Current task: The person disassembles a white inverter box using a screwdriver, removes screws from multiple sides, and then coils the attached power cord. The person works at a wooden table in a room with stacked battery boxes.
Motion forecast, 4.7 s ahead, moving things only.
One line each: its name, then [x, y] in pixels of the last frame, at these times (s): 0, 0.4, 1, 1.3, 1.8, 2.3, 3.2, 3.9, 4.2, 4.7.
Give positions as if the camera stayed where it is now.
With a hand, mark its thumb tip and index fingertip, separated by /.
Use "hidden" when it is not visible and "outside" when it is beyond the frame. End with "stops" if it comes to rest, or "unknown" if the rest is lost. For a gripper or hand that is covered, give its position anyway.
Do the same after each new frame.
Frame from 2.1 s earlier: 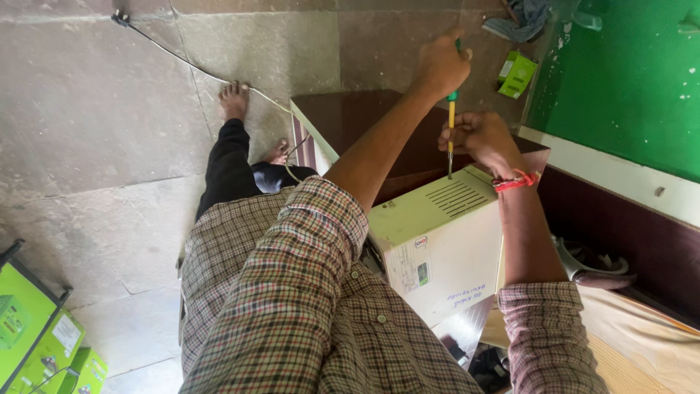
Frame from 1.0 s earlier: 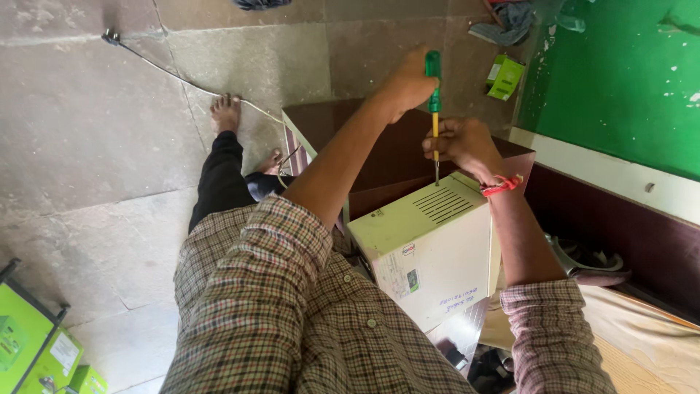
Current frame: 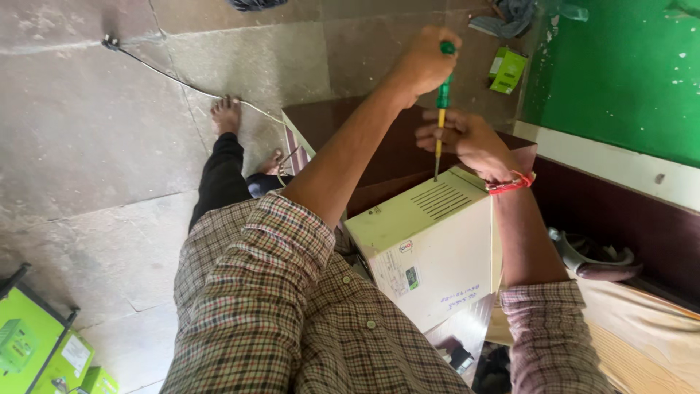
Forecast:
green-handled screwdriver: [442, 109] [439, 111] [434, 111] [437, 112] [433, 113] [428, 123] [427, 108] [425, 111] [417, 113] [429, 108]
left hand: [453, 58]/[458, 45] [450, 60]/[446, 50] [443, 65]/[454, 49] [454, 69]/[429, 64] [438, 88]/[444, 71] [439, 22]/[441, 50] [434, 20]/[423, 60] [425, 26]/[412, 64] [412, 35]/[415, 63] [431, 26]/[429, 58]
right hand: [432, 130]/[424, 121] [431, 133]/[426, 124] [426, 133]/[417, 123] [421, 138]/[426, 134] [427, 138]/[430, 133] [499, 161]/[489, 154] [483, 153]/[475, 162] stops

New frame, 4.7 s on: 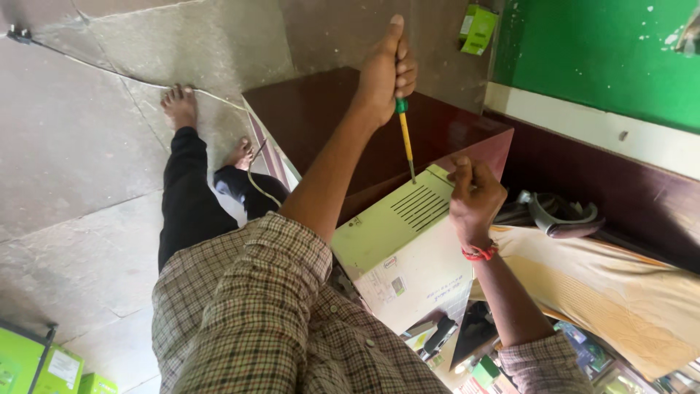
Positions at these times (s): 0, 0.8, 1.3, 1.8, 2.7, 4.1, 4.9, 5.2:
green-handled screwdriver: [401, 112] [401, 113] [433, 120] [317, 163] [320, 170] [323, 163] [325, 174] [327, 202]
left hand: [397, 20]/[398, 57] [398, 24]/[402, 61] [469, 31]/[450, 69] [307, 93]/[302, 89] [298, 92]/[289, 92] [293, 96]/[315, 94] [303, 98]/[314, 126] [290, 122]/[310, 131]
right hand: [463, 158]/[455, 164] [466, 159]/[456, 162] [465, 160]/[458, 164] [470, 157]/[459, 170] [473, 156]/[460, 170] [470, 157]/[459, 169] [470, 169]/[466, 177] [382, 260]/[389, 234]

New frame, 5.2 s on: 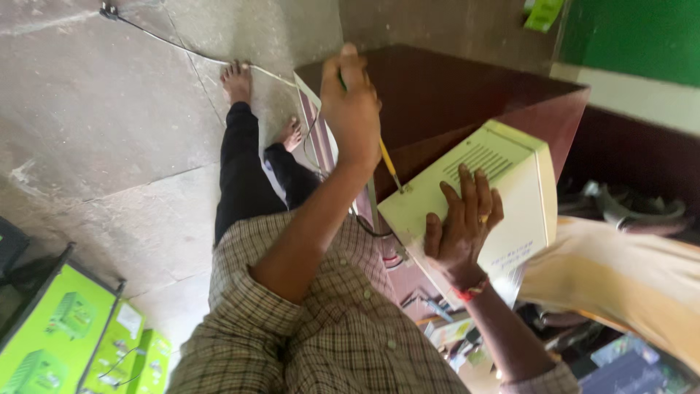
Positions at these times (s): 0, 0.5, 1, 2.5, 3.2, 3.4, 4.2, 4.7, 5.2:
white inverter box: [477, 208] [467, 210] [468, 208] [467, 213] [469, 202] [469, 203] [477, 218] [479, 227] [474, 230]
green-handled screwdriver: [382, 144] [368, 134] [366, 133] [376, 134] [367, 129] [367, 134] [413, 155] [333, 253] [399, 196]
left hand: [350, 54]/[369, 67] [342, 61]/[352, 75] [337, 45]/[346, 85] [367, 36]/[369, 72] [337, 41]/[341, 86] [334, 51]/[348, 93] [443, 174]/[413, 167] [410, 259]/[411, 218] [418, 217]/[436, 187]
right hand: [437, 212]/[445, 187] [432, 211]/[440, 188] [432, 209]/[437, 189] [432, 210]/[437, 194] [433, 210]/[437, 192] [433, 210]/[437, 193] [533, 255]/[550, 254] [557, 217]/[536, 237] [539, 242]/[517, 259]

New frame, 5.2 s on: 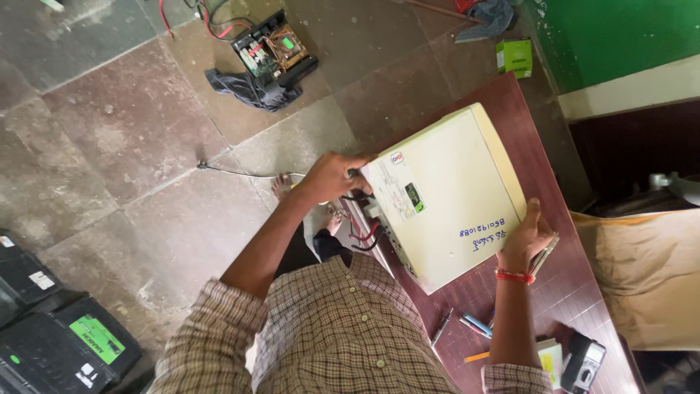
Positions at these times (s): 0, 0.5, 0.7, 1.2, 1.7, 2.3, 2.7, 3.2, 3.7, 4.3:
white inverter box: [443, 197] [446, 195] [446, 195] [446, 195] [446, 195] [446, 195] [446, 195] [446, 195] [446, 190] [434, 186]
green-handled screwdriver: [352, 173] [308, 210] [411, 324] [494, 346] [441, 306] [444, 306] [445, 304] [443, 302] [450, 307] [451, 310]
left hand: [373, 186]/[381, 160] [392, 216]/[379, 199] outside outside [420, 263]/[425, 257] [418, 259]/[421, 253] [418, 259]/[422, 256] [428, 266]/[431, 264] [456, 169]/[431, 136] [445, 143]/[411, 131]
right hand: [534, 203]/[520, 227] [523, 248]/[504, 249] [428, 327]/[419, 335] [486, 337]/[476, 324] [447, 327]/[451, 313] [451, 325]/[457, 313] [454, 324]/[456, 314] [448, 323]/[458, 312] [452, 320]/[461, 311] [454, 321]/[463, 311]

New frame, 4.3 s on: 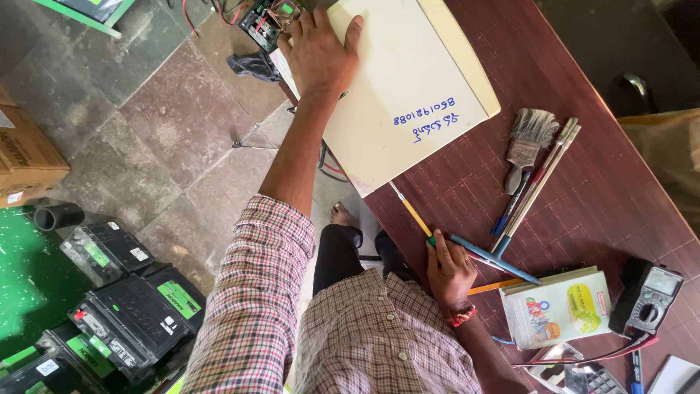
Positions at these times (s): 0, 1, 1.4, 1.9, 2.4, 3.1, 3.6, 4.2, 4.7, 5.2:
white inverter box: [385, 88] [382, 89] [382, 88] [382, 89] [381, 93] [375, 89] [373, 89] [373, 95] [367, 81] [374, 81]
green-handled screwdriver: [424, 230] [422, 228] [415, 230] [413, 233] [419, 233] [421, 230] [419, 231] [414, 236] [483, 237] [532, 222]
left hand: [358, 18]/[322, 16] [356, 17]/[315, 11] [357, 15]/[319, 15] [358, 18]/[322, 19] [356, 17]/[316, 3] outside outside/[329, 1] outside/[329, 8] outside [352, 3]/[328, 0]
right hand: [431, 244]/[437, 230] [428, 244]/[435, 234] [421, 251]/[430, 241] [416, 257]/[417, 253] [422, 250]/[430, 237] [427, 245]/[436, 232] [425, 245]/[433, 233] [418, 252]/[421, 242] [472, 254]/[494, 259] [515, 235]/[545, 234]

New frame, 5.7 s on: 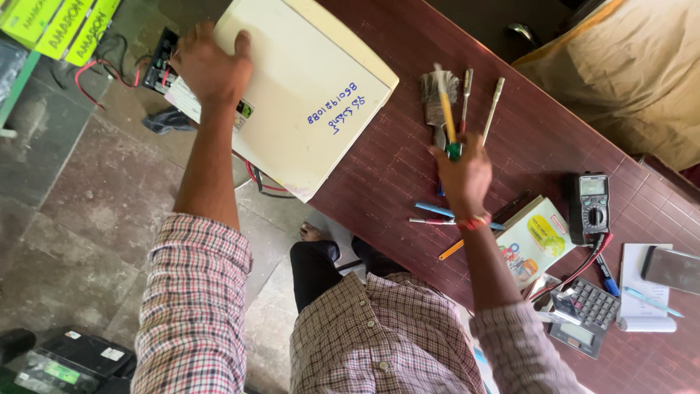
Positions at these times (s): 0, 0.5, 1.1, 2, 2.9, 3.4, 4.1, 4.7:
white inverter box: [287, 92] [286, 97] [300, 93] [302, 91] [269, 66] [309, 110] [271, 70] [260, 50]
green-handled screwdriver: [451, 134] [460, 133] [459, 155] [433, 155] stops
paintbrush: [436, 107] [467, 111] [457, 113] [438, 108] stops
blue T-handle socket wrench: [487, 129] [488, 126] [469, 132] [425, 134] stops
red-banded T-handle socket wrench: [463, 123] [483, 120] [460, 132] [411, 129] stops
left hand: [245, 39]/[215, 24] [275, 155]/[229, 132] [303, 224]/[311, 227] [269, 171]/[275, 166] [207, 113]/[227, 101] [223, 142]/[257, 130] [158, 94]/[209, 94] [120, 30]/[134, 41]
right hand: [435, 150]/[465, 140] [450, 148]/[471, 143] [453, 169]/[467, 156] [403, 43]/[375, 60] outside/[321, 16] [359, 7]/[352, 51] outside outside

